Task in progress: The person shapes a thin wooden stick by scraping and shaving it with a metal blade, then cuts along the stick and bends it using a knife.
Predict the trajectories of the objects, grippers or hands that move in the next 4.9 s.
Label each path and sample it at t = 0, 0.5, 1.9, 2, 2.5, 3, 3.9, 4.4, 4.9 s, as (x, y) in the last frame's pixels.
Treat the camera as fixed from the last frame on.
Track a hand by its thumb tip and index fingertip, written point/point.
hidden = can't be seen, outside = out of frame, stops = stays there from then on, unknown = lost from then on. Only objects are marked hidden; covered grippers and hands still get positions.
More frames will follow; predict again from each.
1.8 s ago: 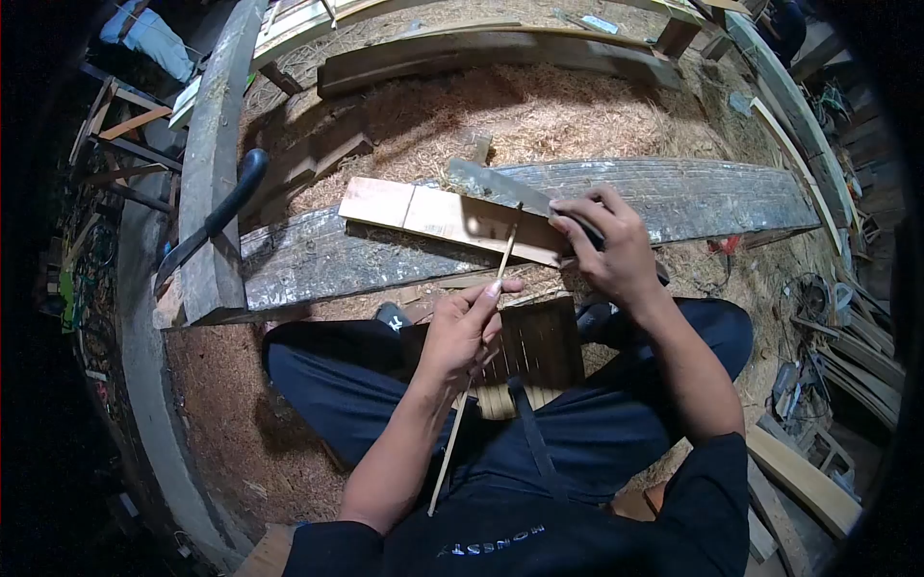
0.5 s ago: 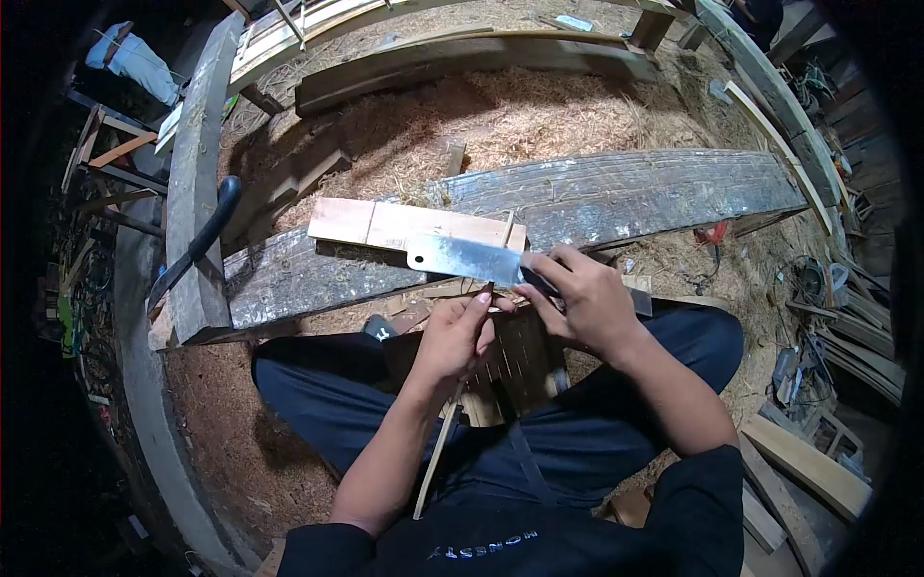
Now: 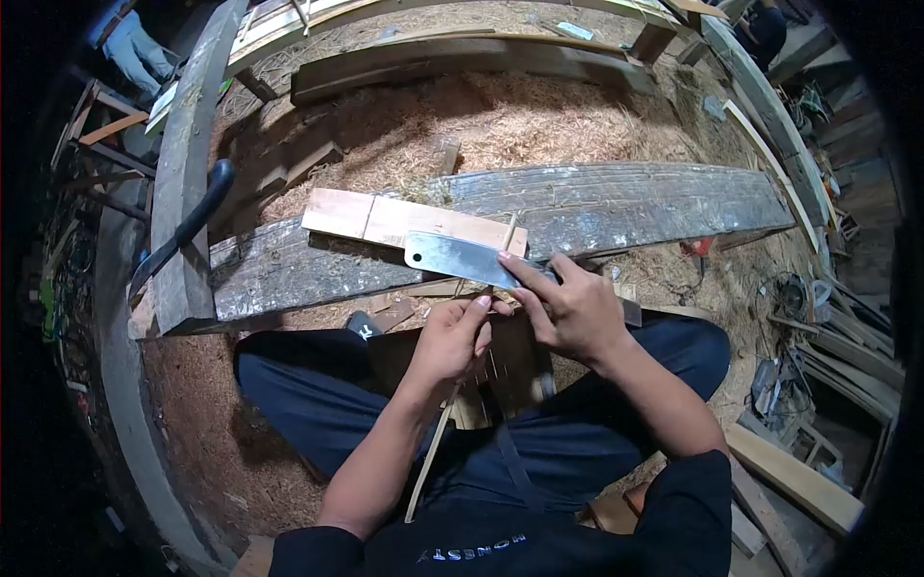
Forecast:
metal blade with black handle: (505, 270) (504, 271) (515, 255) (520, 251) (512, 268) (530, 234) (526, 246) (532, 231) (523, 253)
right hand: (524, 286)/(512, 250) (519, 289)/(506, 254) (525, 281)/(517, 245) (530, 272)/(522, 239) (522, 289)/(509, 258) (540, 259)/(534, 224) (536, 268)/(532, 236) (544, 256)/(540, 220) (526, 284)/(523, 247)

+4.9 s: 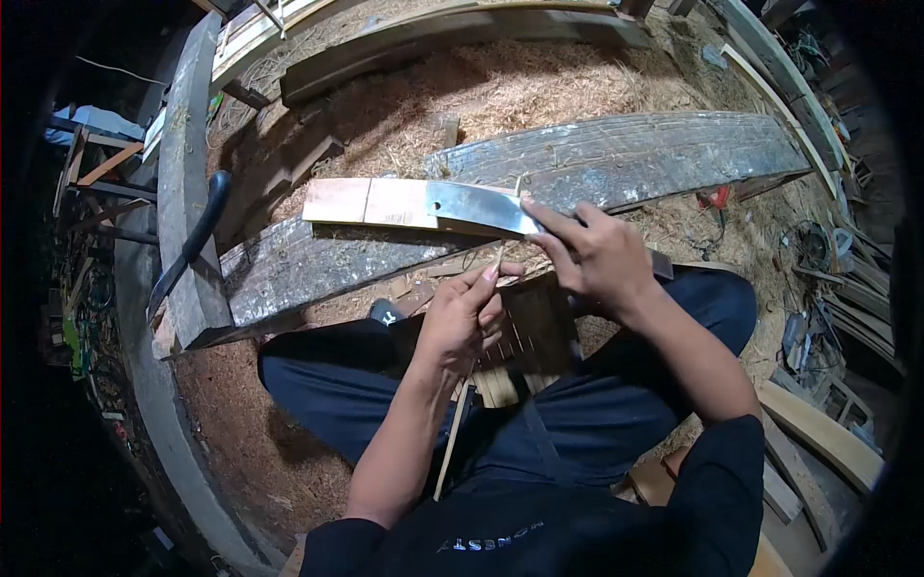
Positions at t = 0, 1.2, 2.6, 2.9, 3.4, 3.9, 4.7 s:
metal blade with black handle: (527, 218) (558, 176) (535, 228) (532, 217) (545, 202) (530, 227) (525, 237)
right hand: (534, 249)/(526, 211) (569, 197)/(569, 171) (538, 249)/(552, 229) (535, 240)/(553, 219) (548, 215)/(567, 197) (531, 249)/(547, 222) (526, 257)/(539, 231)

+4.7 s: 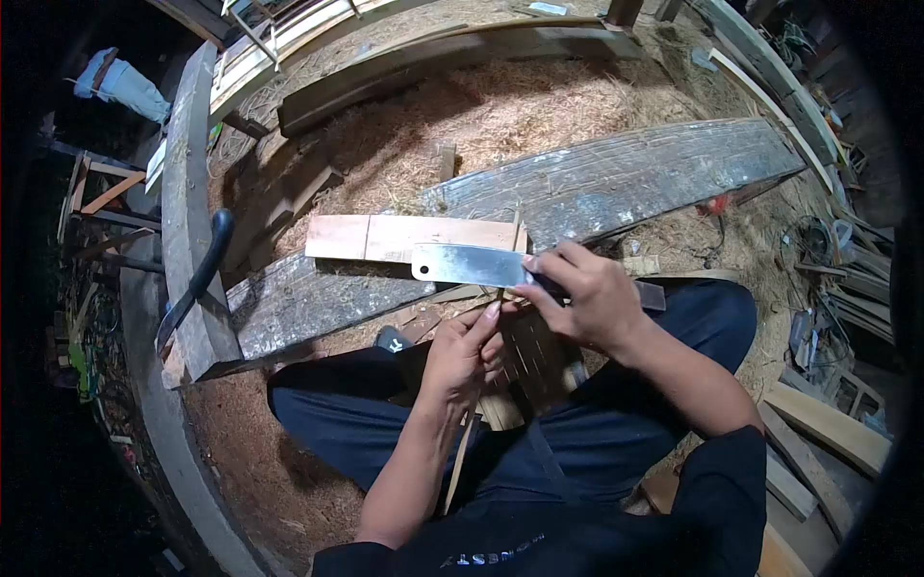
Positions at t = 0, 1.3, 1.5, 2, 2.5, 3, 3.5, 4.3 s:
metal blade with black handle: (521, 270) (527, 266) (532, 253) (527, 266) (522, 271) (534, 242) (541, 235) (535, 241)
right hand: (523, 290)/(535, 262) (528, 285)/(541, 265) (535, 265)/(553, 245) (531, 277)/(550, 259) (526, 292)/(538, 269) (534, 266)/(548, 249) stops

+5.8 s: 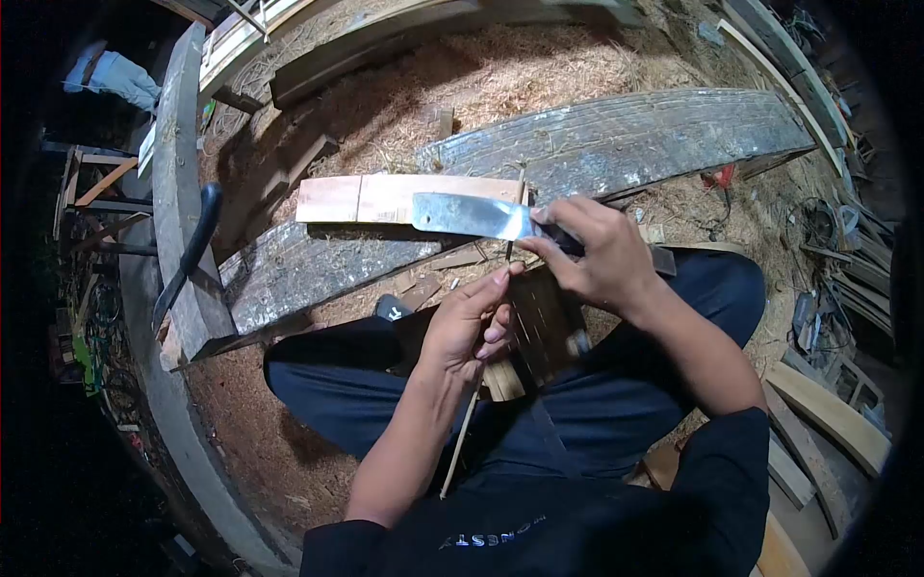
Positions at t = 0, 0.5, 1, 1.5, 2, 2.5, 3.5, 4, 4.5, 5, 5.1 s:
thin wooden stick: (488, 335) (485, 330) (487, 329) (483, 330) (480, 331) (483, 328) (467, 348) (454, 334) (452, 351) (471, 356) (463, 348)
metal blade with black handle: (524, 222) (528, 206) (519, 234) (518, 232) (522, 217) (525, 219) (579, 153) (552, 187) (535, 218) (528, 241) (528, 235)
left hand: (498, 270)/(516, 266) (497, 268)/(517, 270) (496, 266)/(517, 270) (492, 264)/(514, 272) (487, 268)/(505, 283) (490, 262)/(507, 279) (480, 268)/(508, 282) (475, 252)/(501, 255) (478, 269)/(504, 274) (497, 285)/(508, 292) (495, 286)/(504, 286)
right hand: (528, 245)/(546, 216) (531, 227)/(552, 205) (536, 245)/(551, 228) (523, 252)/(537, 229) (520, 253)/(538, 227) (533, 240)/(548, 217) (584, 173)/(577, 182) (581, 203)/(563, 232) (548, 251)/(538, 213) (548, 274)/(535, 233) (550, 271)/(537, 228)

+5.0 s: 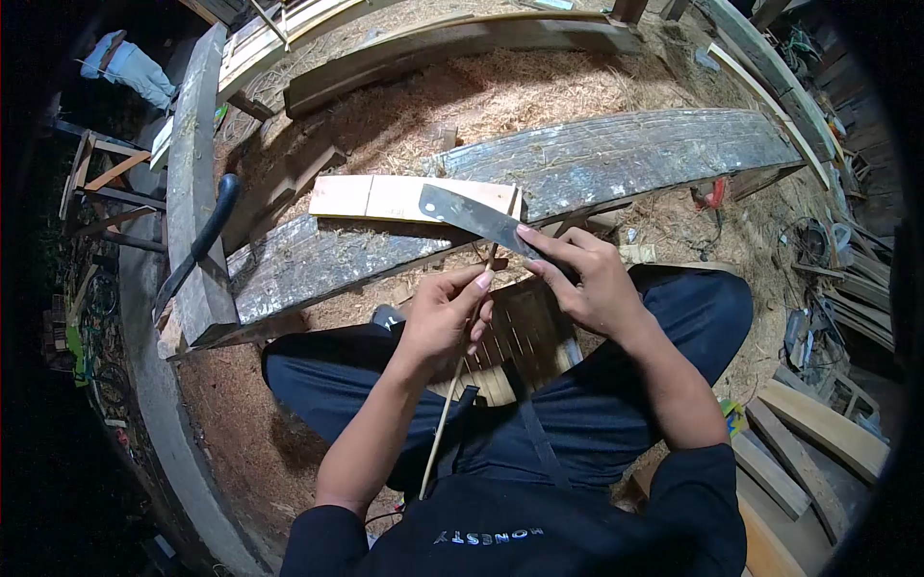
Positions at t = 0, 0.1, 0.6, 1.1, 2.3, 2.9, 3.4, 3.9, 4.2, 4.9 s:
metal blade with black handle: (520, 238) (520, 233) (517, 240) (524, 225) (528, 221) (534, 212) (526, 214) (514, 225) (505, 244) (506, 242)
left hand: (491, 278)/(501, 286) (489, 279)/(497, 281) (488, 275)/(492, 255) (488, 276)/(495, 258) (506, 287)/(506, 265) (491, 278)/(492, 257) (492, 279)/(492, 257) (494, 273)/(496, 251) (491, 282)/(492, 260) (483, 277)/(489, 257)
right hand: (537, 269)/(526, 231) (539, 266)/(528, 227) (544, 269)/(526, 230) (550, 258)/(533, 219) (549, 245)/(536, 209) (550, 238)/(538, 203) (541, 240)/(529, 206) (534, 252)/(520, 223) (534, 268)/(512, 239) (534, 267)/(511, 234)

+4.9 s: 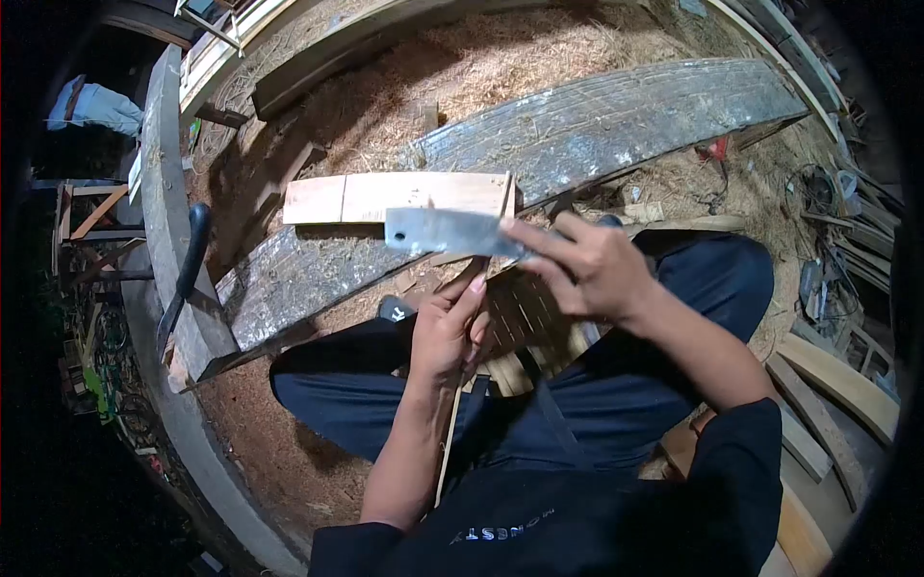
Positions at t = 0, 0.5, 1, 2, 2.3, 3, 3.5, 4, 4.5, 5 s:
thin wooden stick: (468, 343) (462, 348) (459, 348) (460, 354) (461, 350) (457, 345) (459, 346) (455, 340) stops
metal blade with black handle: (502, 238) (508, 219) (503, 245) (527, 202) (510, 228) (520, 201) (528, 188) (511, 226) (512, 209) (502, 219)
left hand: (482, 278)/(486, 251) (473, 276)/(487, 262) (473, 275)/(484, 256) (478, 278)/(485, 251) (493, 276)/(501, 276) (481, 267)/(495, 285) (482, 273)/(492, 249) (479, 272)/(489, 277) (479, 273)/(492, 259) (477, 272)/(493, 262)
right hand: (538, 262)/(508, 228) (536, 246)/(516, 206) (538, 267)/(510, 232) (558, 223)/(544, 180) (534, 261)/(516, 219) (549, 233)/(528, 193) (553, 215)/(533, 176) (535, 256)/(517, 216) (534, 234)/(514, 198) (532, 238)/(512, 203)

